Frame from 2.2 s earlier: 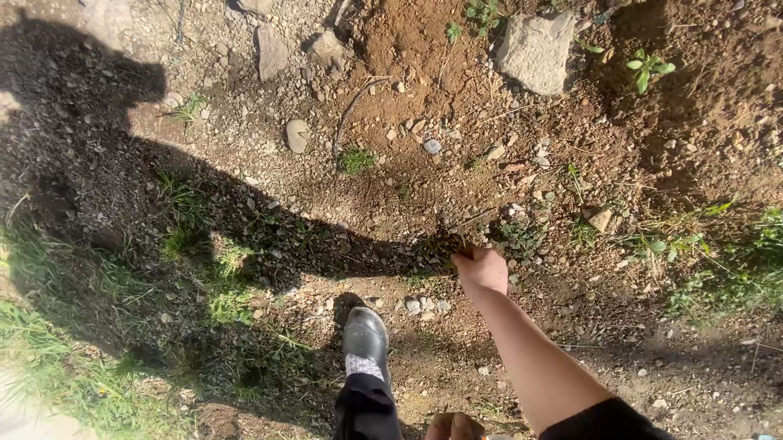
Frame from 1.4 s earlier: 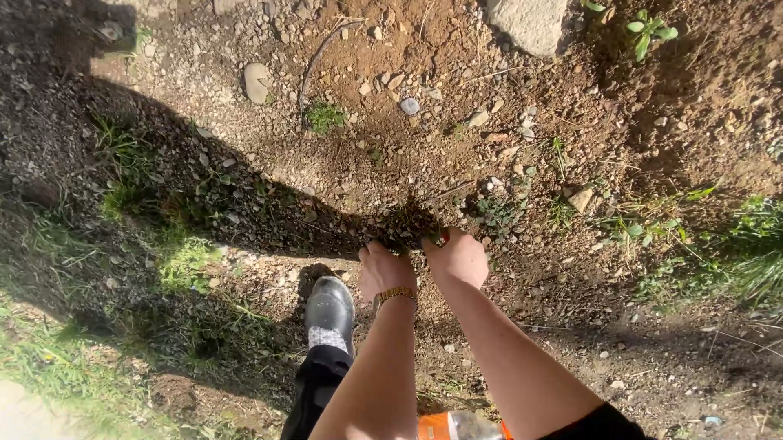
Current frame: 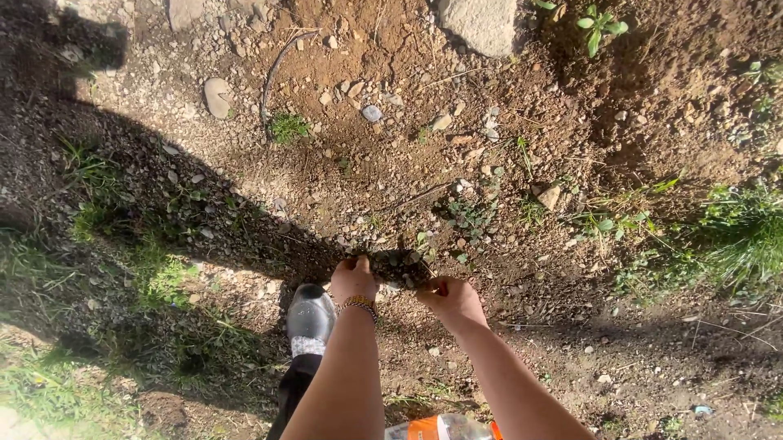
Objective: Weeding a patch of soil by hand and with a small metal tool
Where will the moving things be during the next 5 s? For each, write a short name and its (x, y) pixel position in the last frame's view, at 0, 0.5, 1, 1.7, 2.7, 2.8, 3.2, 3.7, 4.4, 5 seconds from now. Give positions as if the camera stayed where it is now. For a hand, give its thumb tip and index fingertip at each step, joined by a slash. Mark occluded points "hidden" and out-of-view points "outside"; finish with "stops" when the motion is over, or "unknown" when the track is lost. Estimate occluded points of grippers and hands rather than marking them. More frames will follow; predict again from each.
small knife with red handle: (431, 287) (432, 278) (466, 259) (476, 272) (487, 275) (485, 274) (490, 265) (492, 220) (487, 212) (526, 223)
dark leafy weed clump: (396, 266) (400, 259) (386, 249) (380, 259) (369, 259) (372, 259) (370, 262) hidden hidden hidden
left hand: (360, 260)/(359, 265) (371, 271)/(364, 263) (364, 268)/(364, 265) (377, 266)/(353, 263) (354, 265)/(344, 267) (353, 258)/(352, 270) (352, 263)/(353, 277) (452, 223)/(447, 213) (454, 226)/(440, 221) (453, 224)/(445, 223)
right hand: (417, 294)/(423, 289) (417, 287)/(422, 282) (447, 266)/(449, 262) (457, 282)/(457, 279) (471, 283)/(472, 280) (469, 282)/(469, 280) (471, 274)/(470, 268) (479, 231)/(491, 219) (475, 210)/(473, 227) (508, 229)/(509, 232)

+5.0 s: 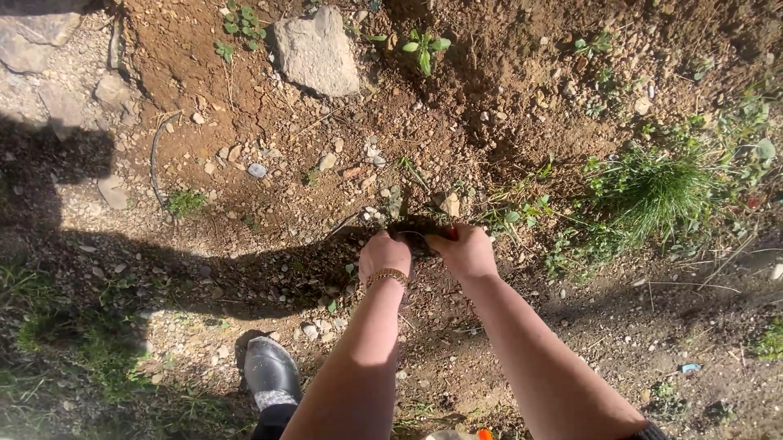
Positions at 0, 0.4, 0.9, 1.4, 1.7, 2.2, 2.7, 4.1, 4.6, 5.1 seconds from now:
small knife with red handle: (445, 232) (436, 243) (457, 233) (433, 209) (453, 209) (494, 253) (507, 340) (643, 423) outside (627, 333)
gray-green small-leaved weed: (404, 238) (380, 215) (389, 212) (381, 272) hidden hidden hidden hidden hidden hidden
left hand: (397, 244)/(394, 243) (370, 217)/(364, 228) (393, 226)/(387, 235) (387, 287)/(391, 280) (412, 249)/(410, 238) (445, 227)/(423, 218) (436, 214)/(424, 224) (445, 364)/(448, 344) (619, 327)/(595, 359) (558, 224)/(514, 198)
right hand: (429, 242)/(433, 244) (414, 254)/(416, 255) (443, 237)/(459, 224) (436, 217)/(448, 216) (435, 216)/(442, 220) (474, 252)/(473, 249) (480, 341)/(474, 330) (594, 413)/(591, 424) outside/(752, 368) (605, 338)/(596, 328)

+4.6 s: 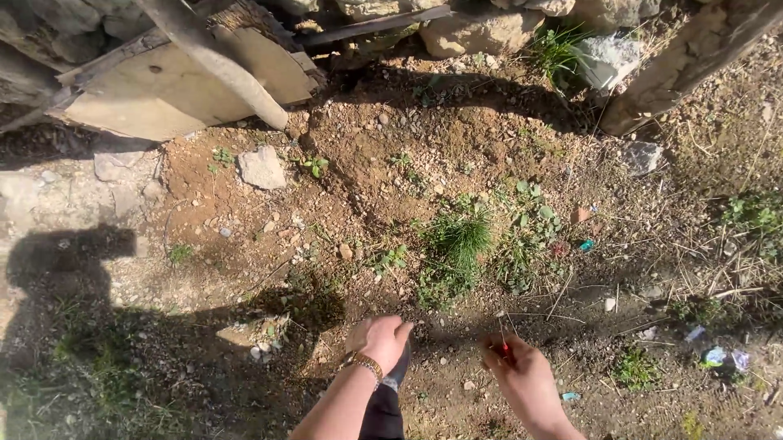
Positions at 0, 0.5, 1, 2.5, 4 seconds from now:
small knife with red handle: (504, 343) (461, 347) (457, 226) (428, 255) (435, 284)
green weed with dry grass stems: (389, 258) (389, 258) (394, 249) (391, 243) (387, 235)
left hand: (412, 323)/(398, 344) (413, 270)/(387, 254) (388, 242)/(383, 243) (384, 234)/(387, 236) (389, 250)/(392, 232)
right hand: (485, 355)/(481, 343) (444, 350)/(443, 345) (439, 247)/(476, 215) (429, 246)/(428, 233) (445, 281)/(441, 281)

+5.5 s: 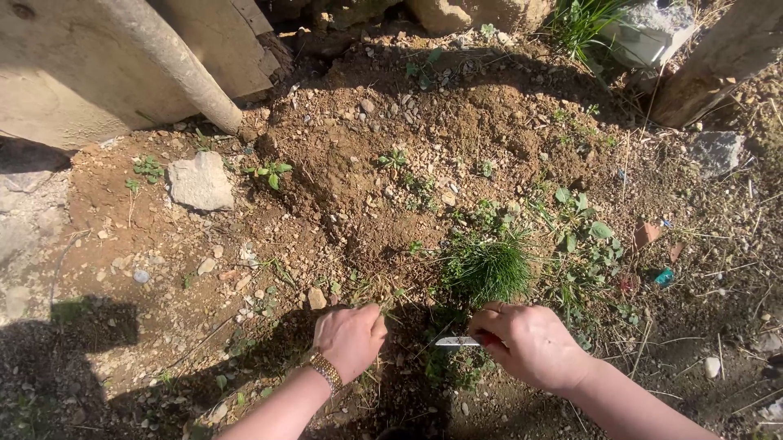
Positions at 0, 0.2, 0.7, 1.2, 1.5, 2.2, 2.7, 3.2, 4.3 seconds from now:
small knife with red handle: (469, 341) (468, 339) (464, 348) (463, 346) (461, 349) (411, 316) (412, 300) (394, 275) (414, 320)
green weed with dry grass stems: (380, 306) (397, 354) (375, 303) (386, 347) (360, 370) (330, 369) stops
left hand: (369, 319)/(373, 338) (393, 355)/(388, 369) (380, 308)/(362, 305) (384, 349)/(385, 369) (351, 338)/(353, 336) (380, 328)/(376, 352) (383, 279)/(367, 293) (367, 289)/(364, 288) (287, 349)/(283, 345)
right hand: (483, 336)/(474, 334) (481, 333)/(475, 332) (478, 340)/(473, 346) (478, 344)/(473, 344) (471, 350)/(471, 346) (424, 324)/(433, 335) (418, 310)/(428, 307) (379, 298)/(392, 299) (405, 344)/(416, 317)

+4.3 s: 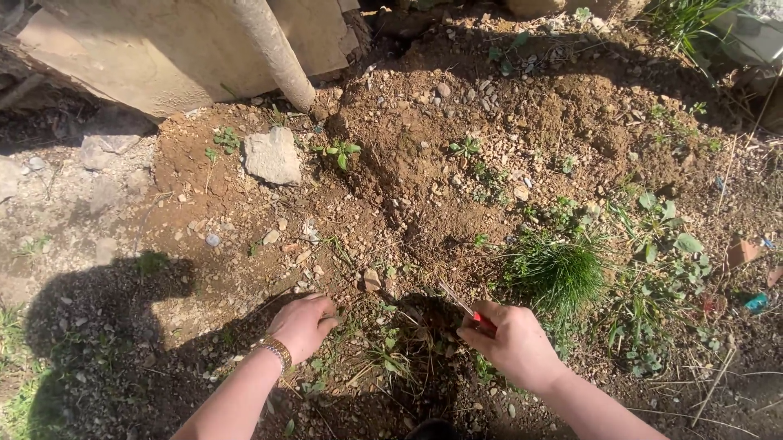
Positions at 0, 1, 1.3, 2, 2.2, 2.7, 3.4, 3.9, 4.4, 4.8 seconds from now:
small knife with red handle: (470, 312) (498, 330) (533, 326) (529, 341) (514, 355) (545, 330) (572, 327) (554, 331) (597, 361) (600, 339)
low bushy green weed: (493, 362) (493, 362) (493, 362) (493, 362) (520, 349) (513, 339) (543, 326) (520, 332) (539, 334) (540, 330)
left hand: (339, 324)/(335, 320) (306, 325)/(315, 328) (421, 374)/(407, 351) (470, 359)/(497, 361) (465, 355)/(474, 361) (457, 378)/(458, 361) (518, 319)/(511, 321) (518, 382)/(511, 373) (510, 369)/(545, 354) (525, 354)/(531, 368)
right hand: (460, 335)/(471, 309) (493, 349)/(496, 349) (527, 346)/(531, 347) (530, 359)/(531, 362) (520, 374)/(521, 376) (549, 346)/(550, 342) (559, 339)/(561, 332) (554, 346)/(565, 349) (596, 391)/(590, 381) (596, 360)/(599, 360)

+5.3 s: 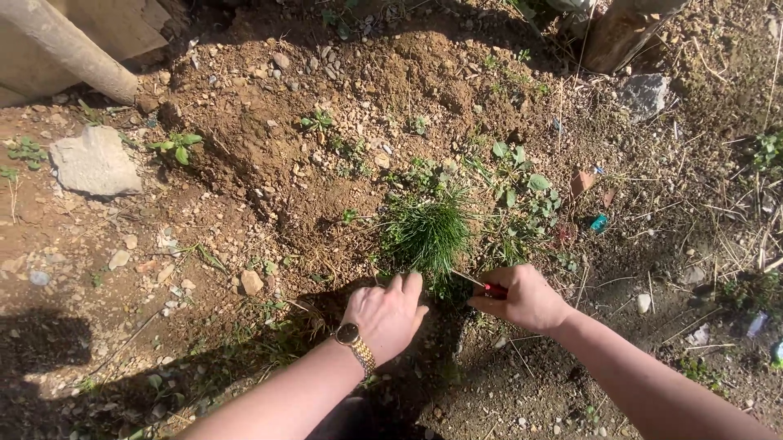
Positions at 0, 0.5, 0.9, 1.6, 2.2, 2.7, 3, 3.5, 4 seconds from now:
small knife with red handle: (481, 285) (478, 280) (474, 282) (465, 287) hidden hidden hidden hidden hidden
low bushy green weed: (433, 290) (435, 285) (425, 282) (419, 288) (415, 278) (423, 284) (415, 309) (418, 279) (425, 286)
left hand: (425, 307)/(413, 285) (408, 302)/(432, 283) (419, 293)/(404, 291) (425, 296)/(410, 289) (401, 310)/(402, 313) (411, 305)/(414, 300) (425, 341)/(418, 341) (417, 297)/(397, 280) (423, 298)/(401, 288)
right hand: (471, 303)/(479, 309) (472, 297)/(474, 284) (470, 297)/(471, 284) (462, 296)/(462, 283) (452, 268)/(459, 277) (456, 284)/(466, 297) (463, 271)/(481, 276) (459, 266)/(478, 275) (456, 297)/(468, 319)

